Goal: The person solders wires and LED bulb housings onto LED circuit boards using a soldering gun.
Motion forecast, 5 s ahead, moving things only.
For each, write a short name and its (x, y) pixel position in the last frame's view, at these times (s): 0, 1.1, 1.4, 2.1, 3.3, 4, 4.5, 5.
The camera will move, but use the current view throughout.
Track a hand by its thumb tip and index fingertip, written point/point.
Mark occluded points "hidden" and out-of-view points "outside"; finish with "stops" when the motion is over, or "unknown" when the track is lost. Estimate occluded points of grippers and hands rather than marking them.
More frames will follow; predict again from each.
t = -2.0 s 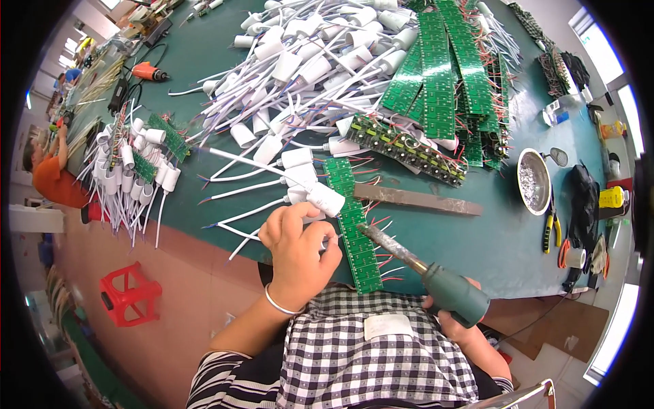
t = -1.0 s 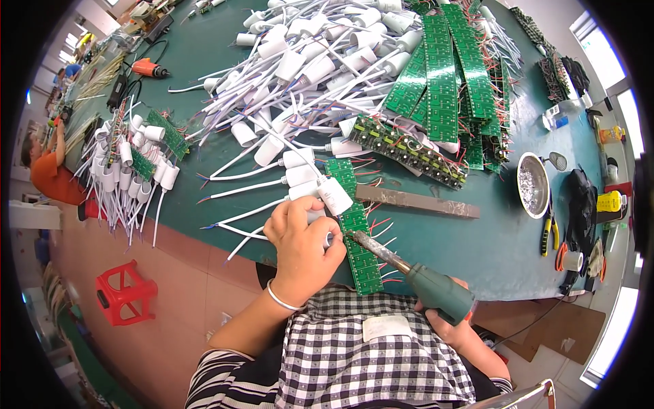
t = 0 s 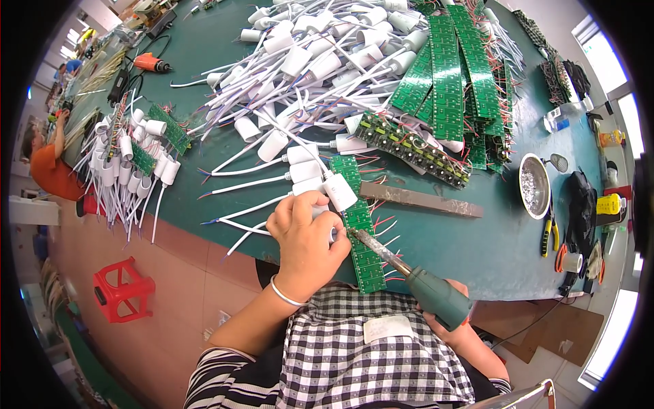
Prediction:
green soldering gun: (431, 291) (452, 291) (484, 271) (499, 260) (498, 259) (481, 282) (461, 298) (446, 297)
white bulb housing with cable: hidden hidden (330, 234) (325, 237) (361, 213) stops
white bulb housing with cable: hidden hidden hidden hidden (276, 54) (329, 247) (324, 248) (330, 250)
right hand: (418, 313)/(421, 291) (424, 316)/(428, 288) (482, 298)/(469, 262) (494, 280)/(481, 251) (495, 279)/(481, 253) (477, 307)/(458, 269) (446, 323)/(445, 289) (430, 321)/(428, 301)

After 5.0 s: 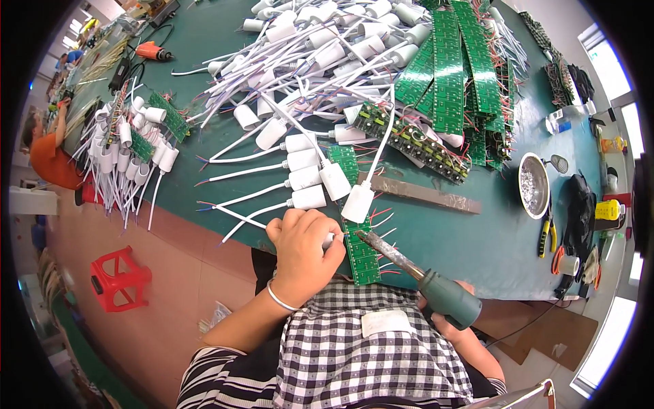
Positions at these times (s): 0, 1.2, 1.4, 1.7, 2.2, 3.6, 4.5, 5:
green soldering gun: (441, 292) (435, 297) (433, 297) (444, 298) (460, 290) (478, 271) (448, 303) (437, 304)
white bulb housing with cable: (326, 240) (329, 241) (328, 240) (328, 241) (327, 241) (328, 218) stops
white bulb housing with cable: hidden hidden hidden hidden hidden (269, 4) (324, 255) (327, 254)
left hand: (335, 240)/(335, 236) (337, 240)/(335, 239) (338, 240)/(334, 238) (337, 240)/(335, 237) (335, 241)/(333, 237) (279, 15)/outside (332, 252)/(333, 252) (336, 252)/(336, 253)
right hand: (424, 316)/(423, 296) (414, 315)/(422, 294) (414, 315)/(420, 295) (421, 317)/(424, 295) (445, 308)/(432, 285) (475, 295)/(461, 262) (431, 325)/(432, 297) (417, 323)/(435, 294)

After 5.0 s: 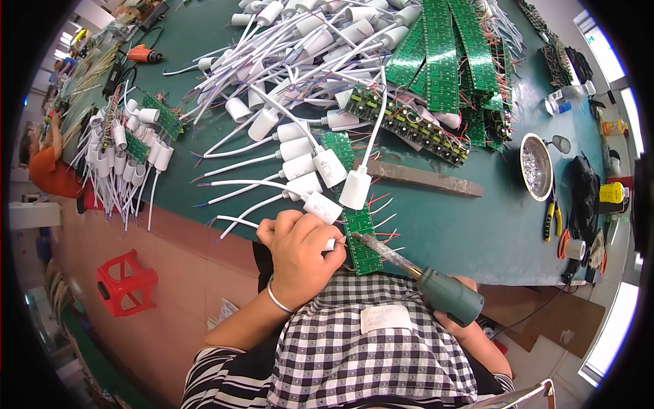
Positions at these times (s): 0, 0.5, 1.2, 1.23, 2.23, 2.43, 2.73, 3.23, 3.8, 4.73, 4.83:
green soldering gun: (441, 291) (445, 293) (451, 289) (451, 289) (450, 288) (446, 289) (442, 289) (441, 292) (474, 276) (492, 265) (497, 259)
white bulb housing with cable: (326, 244) (327, 244) (328, 245) (327, 247) (329, 251) (331, 250) (331, 249) (331, 251) (331, 254) (341, 224) (343, 222)
right hand: (422, 312)/(439, 282) (428, 315)/(432, 285) (431, 312)/(436, 284) (431, 311)/(435, 284) (434, 309)/(430, 290) (429, 313)/(432, 288) (431, 312)/(433, 288) (426, 313)/(434, 287) (467, 304)/(447, 266) (486, 292)/(473, 254) (493, 286)/(481, 250)

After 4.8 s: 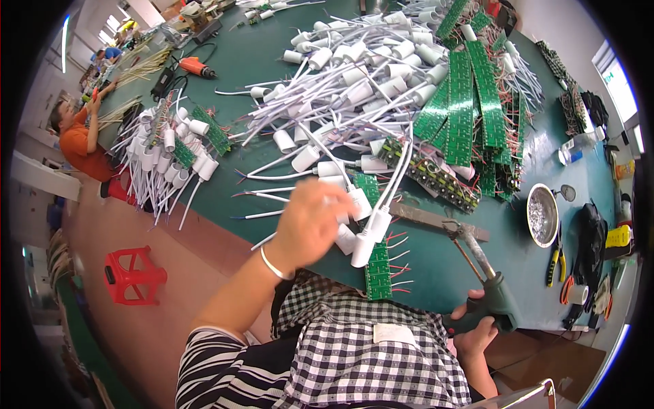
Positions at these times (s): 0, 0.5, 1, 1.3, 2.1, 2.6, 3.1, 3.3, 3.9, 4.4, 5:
green soldering gun: (497, 298) (505, 278) (506, 278) (506, 278) (509, 278) (473, 318) (446, 337) (444, 337) (451, 343) (439, 337) (461, 338)
white bulb housing with cable: hidden (305, 61) (340, 71) (335, 70) hidden hidden hidden hidden hidden hidden hidden
white bulb housing with cable: hidden hidden hidden hidden (349, 239) (337, 277) (347, 279) (349, 279) stops
left hand: (332, 211)/(349, 204) (307, 67)/(303, 70) (287, 136)/(305, 133) (235, 128)/(261, 106) (356, 236)/(362, 218) (349, 278)/(349, 275) (355, 280)/(355, 279) stops
right hand: (490, 321)/(483, 289) (507, 298)/(490, 274) (507, 298)/(489, 274) (505, 298)/(489, 274) (506, 297)/(494, 270) (458, 342)/(448, 308) (431, 351)/(436, 333) (429, 351)/(435, 335) (424, 360)/(434, 331) (417, 357)/(438, 325) (425, 354)/(446, 324)

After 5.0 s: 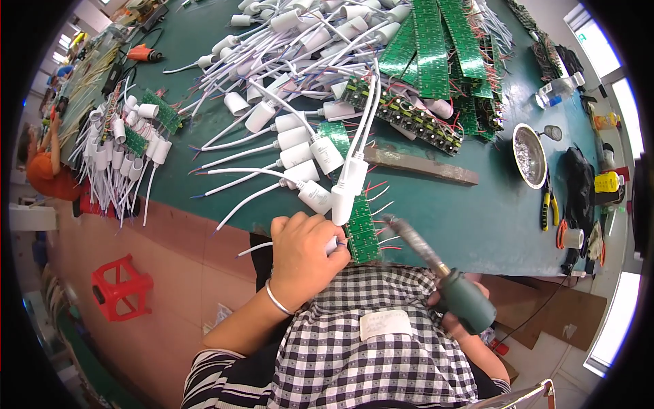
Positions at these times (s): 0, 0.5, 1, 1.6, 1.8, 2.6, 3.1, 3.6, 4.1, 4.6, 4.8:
green soldering gun: (461, 294) (558, 220) (507, 225) (454, 291) (450, 296) (438, 298) (470, 283) (490, 268) (520, 254) (524, 261) (495, 277)
white bulb housing with cable: (330, 243) (314, 250) (326, 253) (329, 251) (330, 253) (331, 249) (330, 251) (321, 253) (361, 221) stops
white bulb housing with cable: hidden hidden hidden hidden hidden hidden hidden hidden hidden (271, 10) (311, 239)
left hand: (338, 246)/(335, 244) (323, 248)/(322, 246) (335, 259)/(334, 242) (336, 248)/(336, 243) (337, 250)/(336, 249) (337, 247)/(335, 247) (337, 249)/(335, 248) (314, 264)/(320, 243) (314, 95)/(324, 69) (291, 22)/outside (316, 245)/(317, 225)
right hand: (426, 317)/(441, 281) (547, 225)/(552, 218) (509, 254)/(485, 220) (441, 313)/(447, 273) (430, 319)/(442, 285) (424, 319)/(428, 295) (462, 301)/(441, 278) (482, 293)/(461, 258) (517, 275)/(501, 244) (519, 282)/(505, 246) (489, 304)/(465, 262)

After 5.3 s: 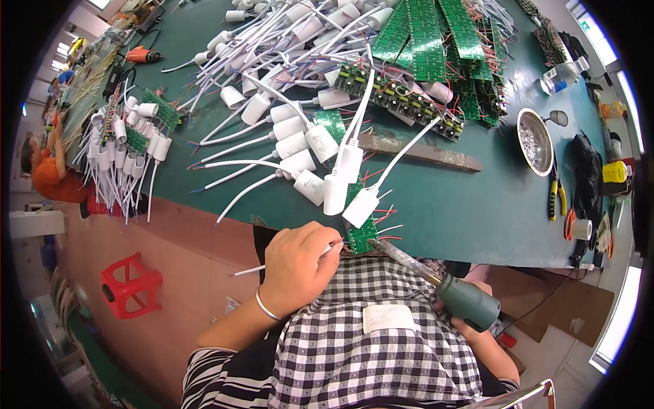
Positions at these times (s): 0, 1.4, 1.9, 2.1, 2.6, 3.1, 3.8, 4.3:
green soldering gun: (462, 298) (455, 297) (464, 290) (465, 289) (465, 291) (462, 294) (447, 294) (455, 293)
right hand: (450, 320)/(456, 286) (431, 312)/(440, 289) (453, 310)/(443, 287) (456, 308)/(444, 288) (454, 311)/(445, 286) (450, 317)/(450, 283) (428, 315)/(447, 281) (434, 318)/(441, 289)

